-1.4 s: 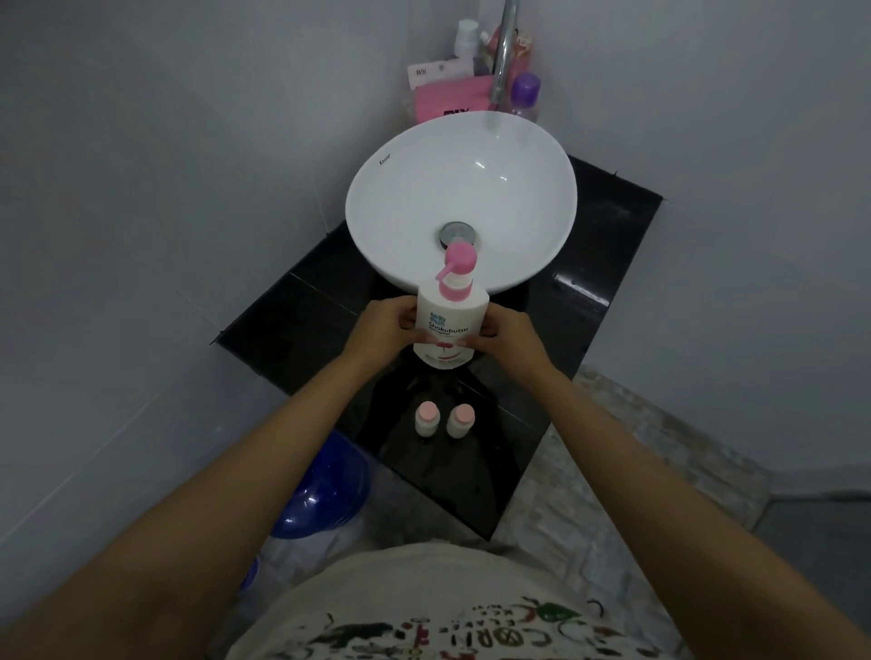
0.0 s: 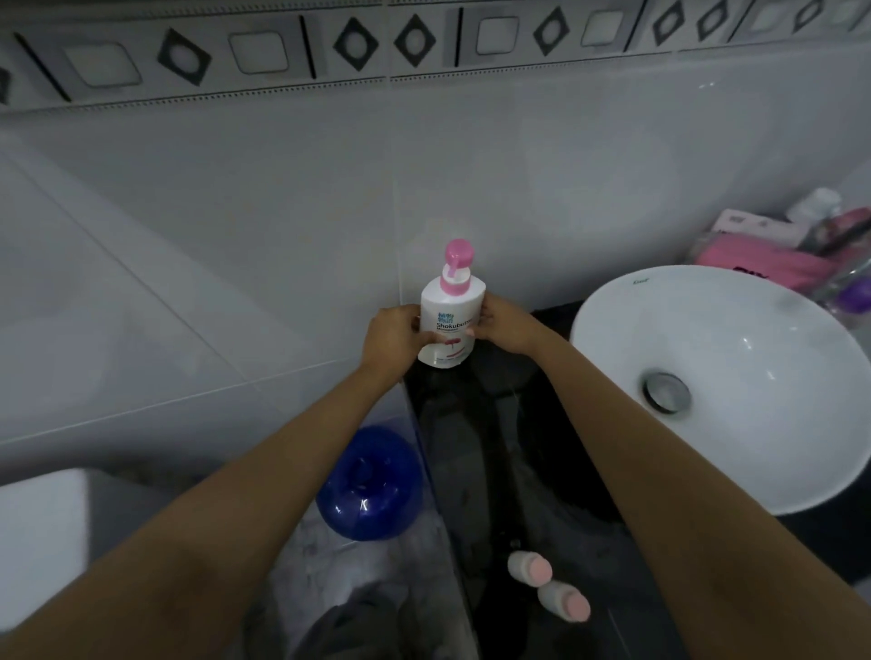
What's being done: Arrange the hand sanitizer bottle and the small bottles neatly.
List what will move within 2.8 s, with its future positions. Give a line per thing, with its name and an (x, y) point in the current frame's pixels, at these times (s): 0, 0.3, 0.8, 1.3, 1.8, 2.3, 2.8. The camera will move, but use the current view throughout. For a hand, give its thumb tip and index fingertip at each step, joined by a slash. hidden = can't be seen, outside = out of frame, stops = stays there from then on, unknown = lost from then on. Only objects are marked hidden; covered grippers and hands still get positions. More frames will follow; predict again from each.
small white bottle with pink cap: (529, 567) (529, 567) (529, 567) (528, 567) (521, 544) (448, 396) (437, 364)
small white bottle with pink cap: (565, 601) (565, 601) (565, 601) (565, 604) (565, 592) (504, 427) (472, 363)
left hand: (443, 339)/(429, 327) (430, 356)/(413, 329) (505, 545)/(533, 499) (515, 597)/(542, 559) (523, 573)/(531, 537) (459, 419)/(450, 398) (450, 387)/(437, 375)
right hand: (466, 334)/(463, 294) (482, 340)/(489, 315) (630, 581)/(603, 530) (542, 614)/(568, 587) (553, 595)/(565, 589) (494, 440)/(500, 433) (466, 373)/(473, 371)

